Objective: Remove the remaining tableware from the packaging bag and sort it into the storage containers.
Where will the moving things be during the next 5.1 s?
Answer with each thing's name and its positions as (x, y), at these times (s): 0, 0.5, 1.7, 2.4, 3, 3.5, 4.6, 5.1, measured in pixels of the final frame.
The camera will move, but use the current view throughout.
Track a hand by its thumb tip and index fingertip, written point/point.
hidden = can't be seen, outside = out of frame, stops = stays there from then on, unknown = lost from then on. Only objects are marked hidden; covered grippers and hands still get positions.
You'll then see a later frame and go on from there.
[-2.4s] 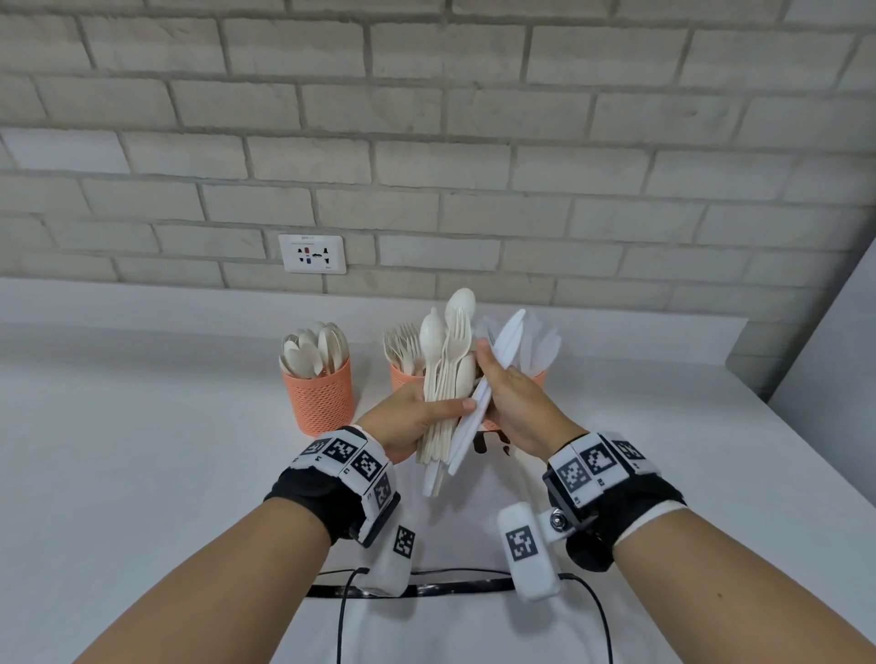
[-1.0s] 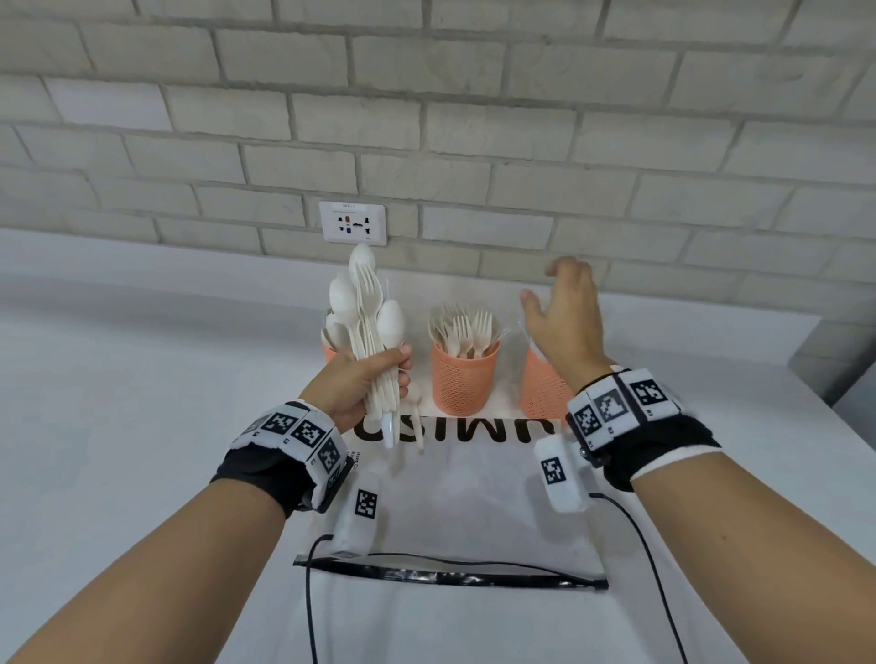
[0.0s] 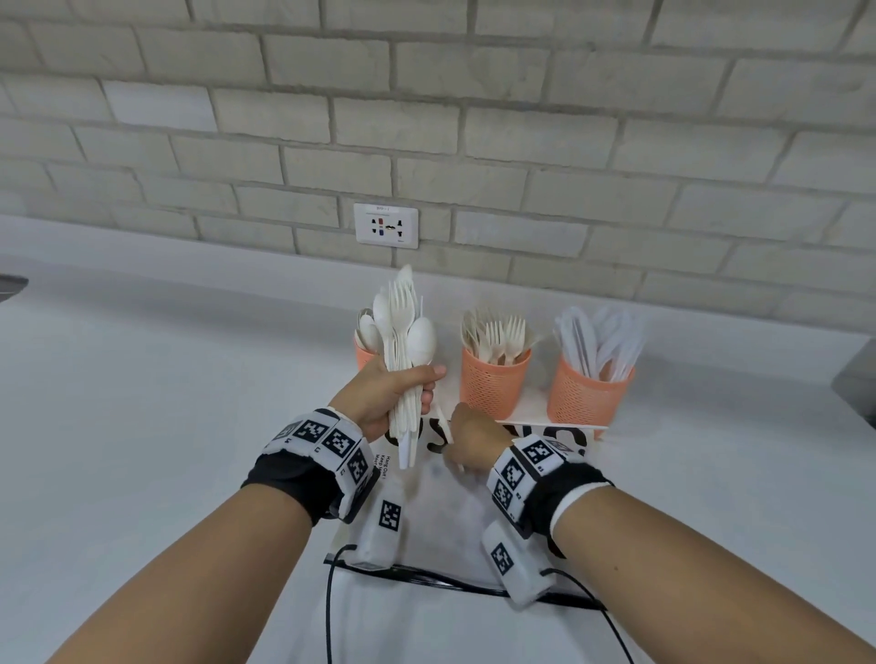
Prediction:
bundle of white plastic cutlery: (404, 363) (415, 364) (474, 373) (491, 380) (489, 376) (501, 372) (502, 370) (486, 369)
white plastic knife: (443, 424) (464, 359) (635, 292) hidden hidden hidden hidden hidden
few white plastic knives: hidden hidden hidden (506, 390) (510, 388) (545, 368) hidden hidden
white plastic knife: hidden hidden hidden hidden hidden hidden (520, 375) (602, 337)
left hand: (444, 372)/(434, 372) (449, 357)/(452, 359) (502, 393)/(497, 386) (526, 394)/(546, 384) (515, 382)/(540, 379) (534, 379)/(546, 384) (526, 367)/(546, 368) (510, 366)/(528, 369)
right hand: (453, 461)/(456, 433) (476, 410)/(468, 381) (625, 286)/(619, 288) (510, 322)/(502, 314) (521, 328)/(515, 346) (571, 318)/(557, 329) (560, 310)/(558, 313) (607, 256)/(600, 266)

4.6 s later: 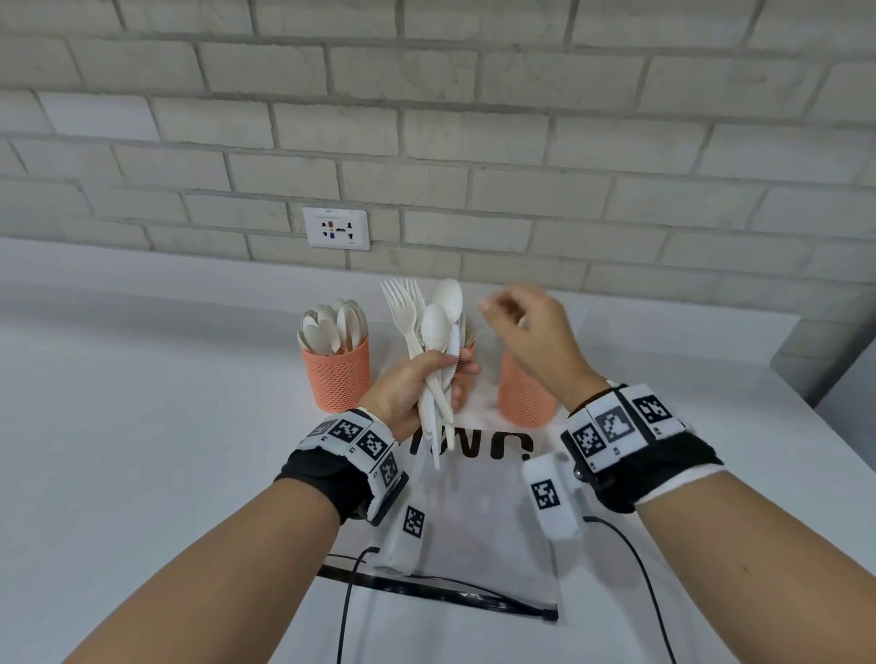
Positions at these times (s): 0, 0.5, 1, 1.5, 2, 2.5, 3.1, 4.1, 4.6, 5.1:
bundle of white plastic cutlery: (433, 363) (419, 363) (425, 363) (430, 366) (438, 370) (435, 372) (424, 369) (373, 360) (367, 357) (361, 357)
white plastic knife: (450, 367) (519, 326) (471, 310) (481, 311) (522, 334) (584, 275) hidden hidden hidden hidden
white plastic knife: hidden hidden hidden hidden (480, 310) (578, 282) hidden hidden hidden hidden
few white plastic forks: hidden hidden hidden hidden hidden hidden (423, 351) (455, 311) (424, 332) hidden
left hand: (456, 359)/(473, 359) (442, 359)/(459, 361) (455, 371)/(468, 375) (458, 386)/(462, 384) (472, 384)/(478, 384) (467, 377)/(480, 377) (455, 368)/(464, 376) (397, 345)/(410, 355) (391, 349)/(393, 329) (376, 336)/(397, 349)
right hand: (484, 302)/(485, 305) (520, 248)/(513, 258) (444, 310)/(444, 301) (455, 307)/(451, 324) (498, 265)/(498, 275) (603, 229)/(590, 222) (521, 293)/(531, 262) (481, 260)/(472, 227) (462, 323)/(443, 291) (386, 323)/(388, 319)

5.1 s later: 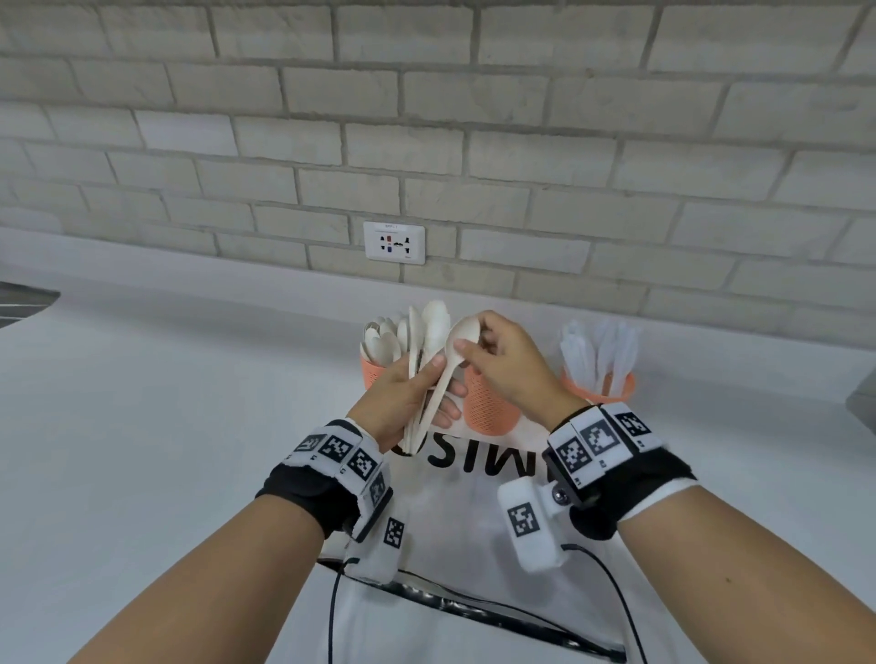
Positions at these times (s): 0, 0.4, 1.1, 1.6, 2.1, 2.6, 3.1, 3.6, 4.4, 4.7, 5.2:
bundle of white plastic cutlery: (428, 372) (432, 356) (411, 358) (449, 321) (416, 301) (387, 342) hidden hidden hidden hidden hidden
clear zip packaging bag: (476, 534) (476, 534) (476, 534) (476, 534) (476, 534) (476, 534) (476, 534) (487, 504) (510, 497) (507, 507) (484, 491)
left hand: (445, 353)/(463, 367) (442, 368)/(437, 351) (401, 350)/(428, 350) (389, 337)/(385, 313) (412, 371)/(368, 315) (406, 368)/(378, 316) (361, 373)/(342, 335) (406, 523)/(410, 526) (420, 505)/(482, 435) (426, 510)/(474, 433) (386, 471)/(443, 419)
right hand: (455, 340)/(455, 336) (456, 320)/(443, 322) (414, 335)/(424, 319) (435, 294)/(444, 288) (393, 291)/(418, 263) (383, 321)/(391, 311) (404, 333)/(403, 319) (476, 588)/(469, 545) (510, 485)/(511, 437) (473, 501)/(469, 465) (475, 505)/(460, 488)

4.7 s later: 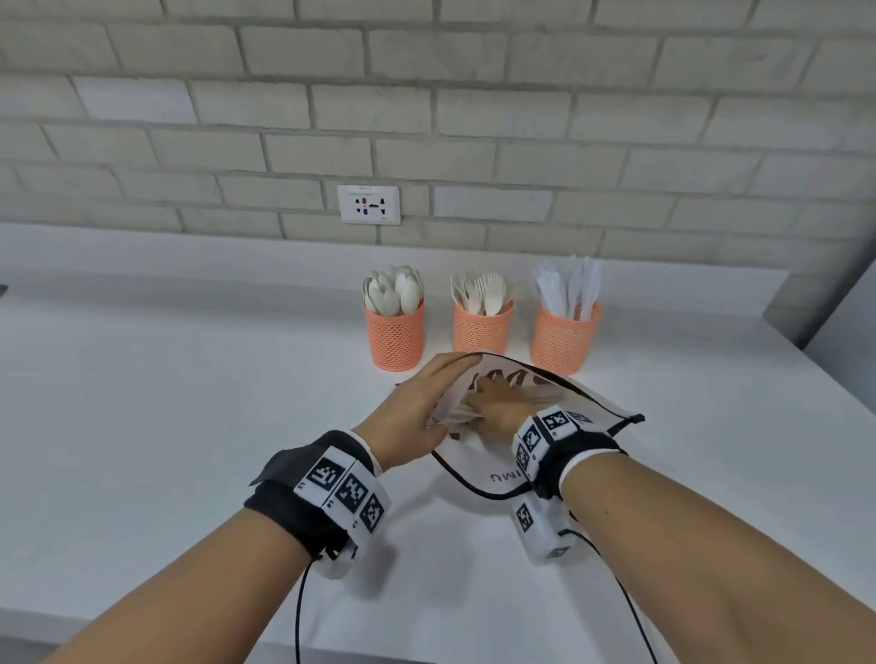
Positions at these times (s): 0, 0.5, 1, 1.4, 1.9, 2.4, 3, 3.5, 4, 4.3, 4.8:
clear zip packaging bag: (500, 431) (483, 413) (490, 435) stops
small bunch of white plastic cutlery: hidden (462, 408) (545, 354) (526, 312) (502, 300) (492, 293) (489, 303) (494, 294) (482, 289) (459, 285) (432, 276)
white plastic knife: hidden hidden hidden hidden hidden (497, 283) (622, 219) hidden hidden hidden hidden
few white plastic forks: hidden hidden hidden hidden hidden hidden (477, 299) (481, 295) (481, 280) (490, 266) (510, 269)
left hand: (446, 421)/(480, 352) (405, 396)/(449, 347) (412, 445)/(391, 467) (536, 314)/(531, 324) (540, 291)/(531, 305) (515, 286)/(536, 295) (507, 295)/(529, 304) (514, 291)/(532, 304) (502, 318)/(491, 301) (511, 322)/(471, 305) (436, 284)/(443, 302)
right hand: (475, 423)/(466, 396) (483, 417)/(466, 409) (535, 376)/(534, 385) (510, 324)/(505, 335) (500, 321)/(476, 300) (528, 273)/(527, 296) (641, 202)/(659, 165) (582, 269)/(577, 243) (475, 276)/(481, 272) (479, 248)/(477, 247) (498, 267)/(505, 256)

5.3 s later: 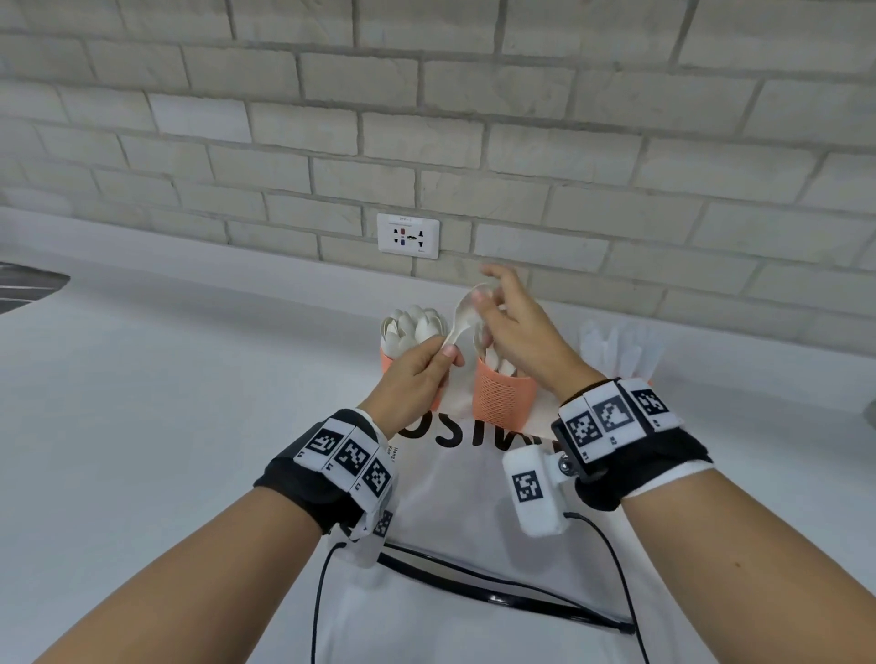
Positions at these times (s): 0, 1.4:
left hand: (450, 342)/(460, 367) (390, 604)/(448, 526)
right hand: (478, 291)/(474, 269) (488, 510)/(494, 427)

